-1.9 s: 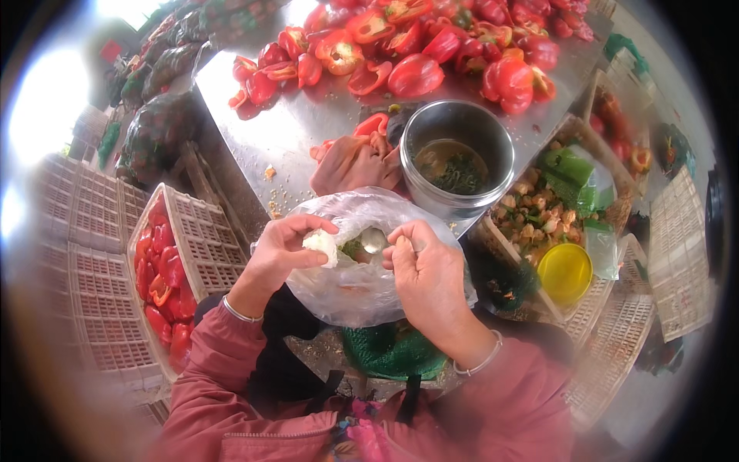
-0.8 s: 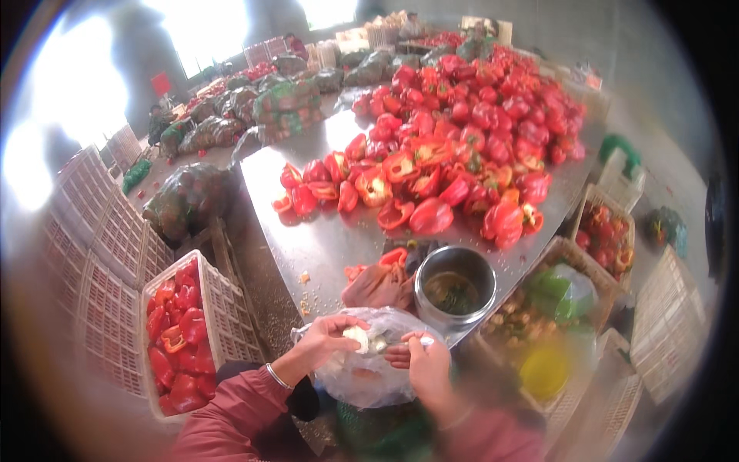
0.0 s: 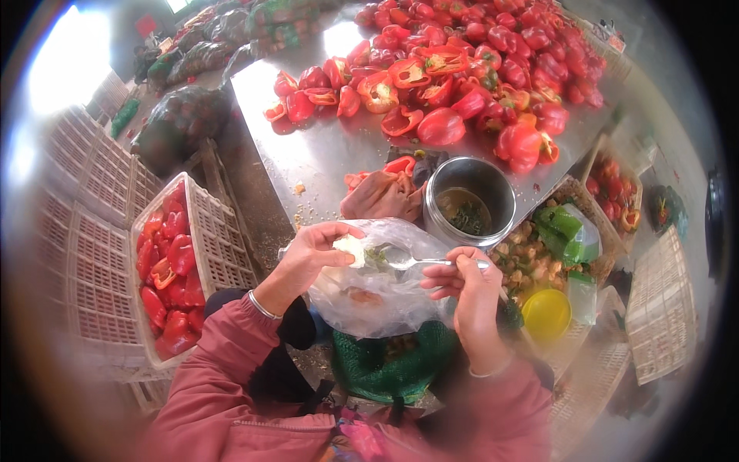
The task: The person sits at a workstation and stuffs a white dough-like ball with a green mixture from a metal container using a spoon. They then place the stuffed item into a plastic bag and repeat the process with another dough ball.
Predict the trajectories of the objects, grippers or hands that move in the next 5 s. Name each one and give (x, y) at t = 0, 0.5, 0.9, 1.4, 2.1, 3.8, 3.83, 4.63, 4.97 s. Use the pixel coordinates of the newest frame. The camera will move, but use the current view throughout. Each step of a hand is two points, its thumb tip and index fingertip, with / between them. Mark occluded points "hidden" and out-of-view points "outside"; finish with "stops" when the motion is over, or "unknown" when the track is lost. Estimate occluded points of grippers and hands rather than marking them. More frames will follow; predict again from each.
metal spoon: (427, 261) (613, 392) (534, 244) (497, 203) (497, 197) hidden hidden (451, 230) (460, 226)
small piece of white bun: (350, 249) (350, 267) (338, 295) outside hidden hidden hidden hidden hidden
round steel soup container: (469, 203) (469, 203) (469, 203) (469, 203) (469, 203) (461, 220) (460, 221) (463, 218) (465, 217)
left hand: (353, 260)/(363, 238) (361, 281)/(359, 250) (339, 323)/(352, 274) outside unknown
right hand: (463, 254)/(449, 256) (606, 443)/(559, 457) (600, 225)/(580, 234) (552, 206)/(535, 206) (546, 206)/(532, 202) (487, 212)/(495, 195) (485, 211)/(493, 194) (460, 235)/(463, 233) (471, 220)/(468, 226)

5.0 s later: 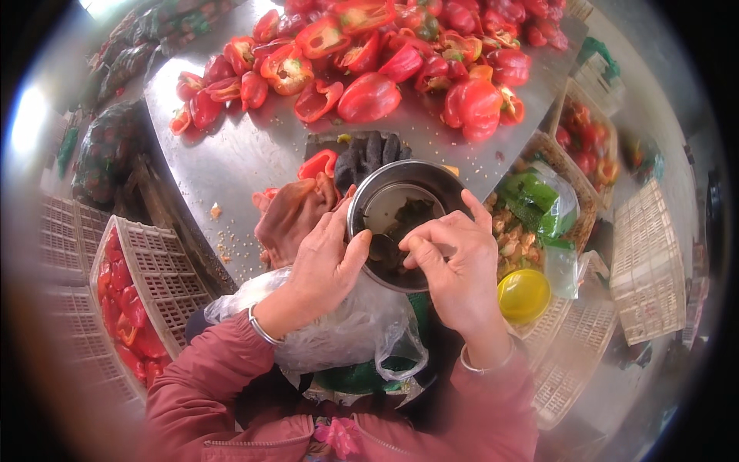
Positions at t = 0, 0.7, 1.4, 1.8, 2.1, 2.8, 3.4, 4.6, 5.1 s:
metal spoon: (400, 249) (434, 245) (466, 219) (491, 226) (514, 292) (491, 315) (453, 233) (433, 215) (433, 215)
green mesh sack: (363, 374) (363, 374) (363, 374) (363, 374) (363, 374) (363, 374) (363, 374) (365, 349) (364, 352)
left hand: (363, 237)/(354, 196) (359, 230)/(360, 199) (355, 232)/(349, 194) (315, 239)/(317, 199) (290, 240)/(298, 203) (251, 249)/(261, 213) (239, 286)/(217, 233) (331, 356)/(331, 347) (324, 371)/(321, 365)
right hand: (413, 240)/(411, 247) (463, 227)/(446, 242) (524, 211)/(503, 217) (562, 224)/(542, 233) (581, 268)/(572, 283) (577, 259)/(557, 283) (471, 232)/(477, 213) (388, 365)/(389, 357) (398, 367)/(399, 359)

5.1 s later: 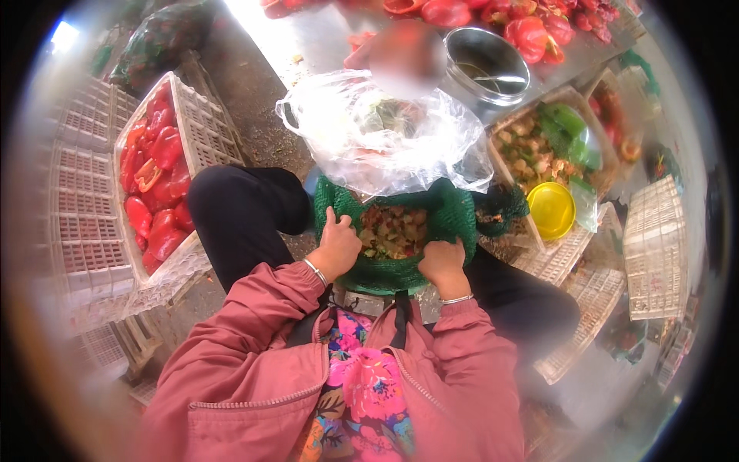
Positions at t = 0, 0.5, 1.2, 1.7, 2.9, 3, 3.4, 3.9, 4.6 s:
translucent plastic bag: (385, 132) (385, 132) (378, 128) (388, 123) (382, 131) (379, 130) (394, 129) (391, 123) (388, 117)
left hand: (347, 253)/(346, 247) (375, 232)/(370, 221) (367, 161)/(366, 137) (352, 171)/(354, 155) (331, 200)/(346, 189) (332, 199)/(345, 188) (335, 191)/(348, 175) (339, 175)/(349, 163) (344, 177)/(354, 167)
right hand: (425, 261)/(425, 256) (428, 281)/(421, 263) (413, 155)/(409, 129) (378, 161)/(379, 148) (397, 121)/(397, 111) (388, 129)/(388, 120) (385, 167)/(388, 132) (382, 150)/(380, 141) (378, 131)/(370, 125)

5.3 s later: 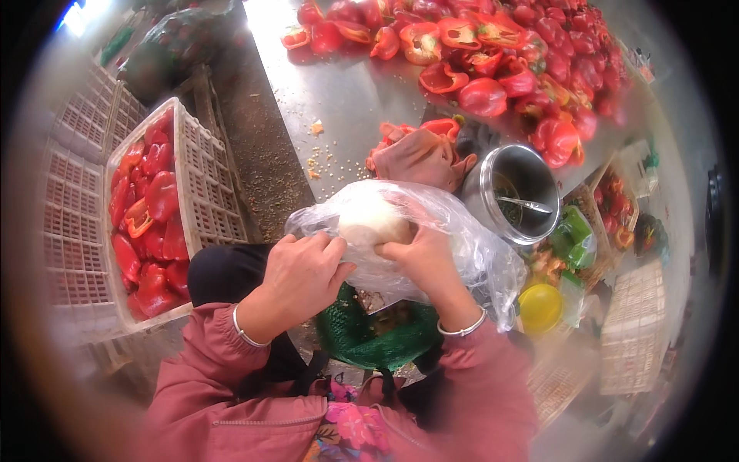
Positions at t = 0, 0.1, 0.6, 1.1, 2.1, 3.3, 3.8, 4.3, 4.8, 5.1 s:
metal spoon: (522, 202) (522, 202) (522, 202) (522, 202) (522, 202) (522, 203) (509, 204) (524, 217) (514, 197) (502, 222)
large white steamed bun: (373, 222) (381, 213) (416, 194) (429, 185) (404, 272) hidden (653, 305) (618, 198) (469, 188) (455, 183)
translucent plastic bag: (411, 243) (410, 243) (403, 234) (400, 227) (442, 245) stops
left hand: (350, 268)/(339, 256) (347, 264)/(339, 250) (350, 251)/(356, 218) (351, 246)/(357, 224) (389, 303)/(398, 232) outside/(475, 450) (509, 449)/(518, 444) (492, 361)/(520, 331) (438, 165)/(435, 185) (426, 152)/(433, 168)
right hand: (381, 243)/(386, 201) (390, 233)/(395, 193) (432, 197)/(422, 174) (456, 190)/(432, 177) (435, 226)/(406, 231) (548, 217)/(556, 202) (532, 209)/(531, 209) (544, 246)/(546, 235) (532, 228)/(538, 207) (525, 251)/(527, 231)

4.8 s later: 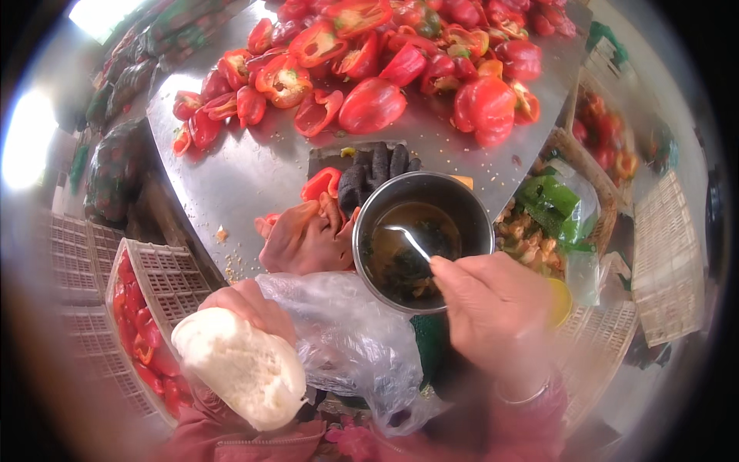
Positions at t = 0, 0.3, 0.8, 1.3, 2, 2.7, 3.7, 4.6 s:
metal spoon: (419, 248) (410, 288) (424, 283) (441, 238) (443, 266) (437, 257) (449, 265) (455, 224)
large white steamed bun: (240, 365) (243, 349) (296, 369) (307, 362) (311, 356) (321, 353) (326, 360) (351, 372)
left hand: (216, 340)/(253, 332) (214, 319)/(253, 306) (286, 393)/(324, 337) (260, 389)/(331, 326) (277, 382)/(329, 328) (293, 383)/(339, 320) (309, 389)/(340, 326) (329, 399)/(361, 341)
right hand: (455, 284)/(445, 265) (443, 325)/(434, 304) (443, 284)/(438, 271) (482, 278)/(472, 245) (476, 271)/(470, 268) (491, 240)/(479, 245) (469, 267)/(467, 266) (481, 233)/(480, 221)

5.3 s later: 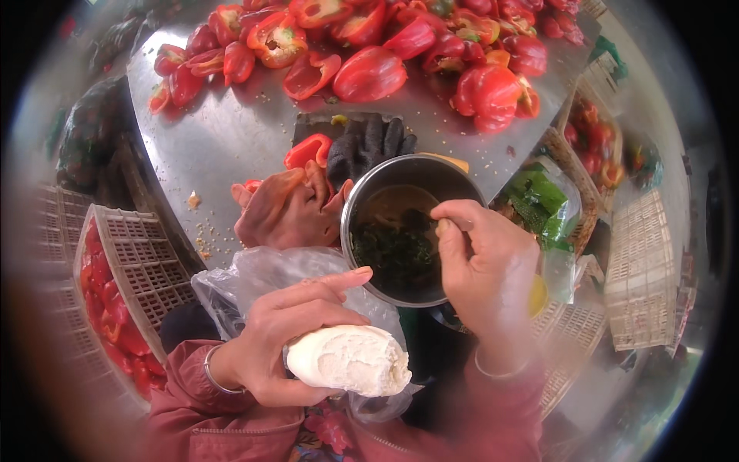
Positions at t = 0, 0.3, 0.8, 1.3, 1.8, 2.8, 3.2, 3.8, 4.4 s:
metal spoon: (430, 223) (407, 219) (405, 213) (427, 214) (452, 213) (641, 368) (644, 368) (474, 225) (392, 271)
large white steamed bun: (349, 360) (350, 357) (351, 356) (353, 355) (324, 321) (325, 424) (319, 436) (318, 442) (320, 428)
left hand: (329, 393)/(360, 327) (333, 387)/(363, 326) (335, 383)/(361, 324) (339, 381)/(362, 324) (309, 358)/(325, 280) (306, 450)/(334, 395) outside/(334, 412) outside/(330, 412) (316, 447)/(341, 373)
right hand: (447, 224)/(445, 217) (427, 210)/(418, 205) (418, 200)/(409, 202) (472, 188)/(453, 190) (513, 191)/(494, 186) (625, 386)/(586, 410) (639, 404)/(591, 424) (540, 208)/(513, 208) (422, 326)/(405, 304)

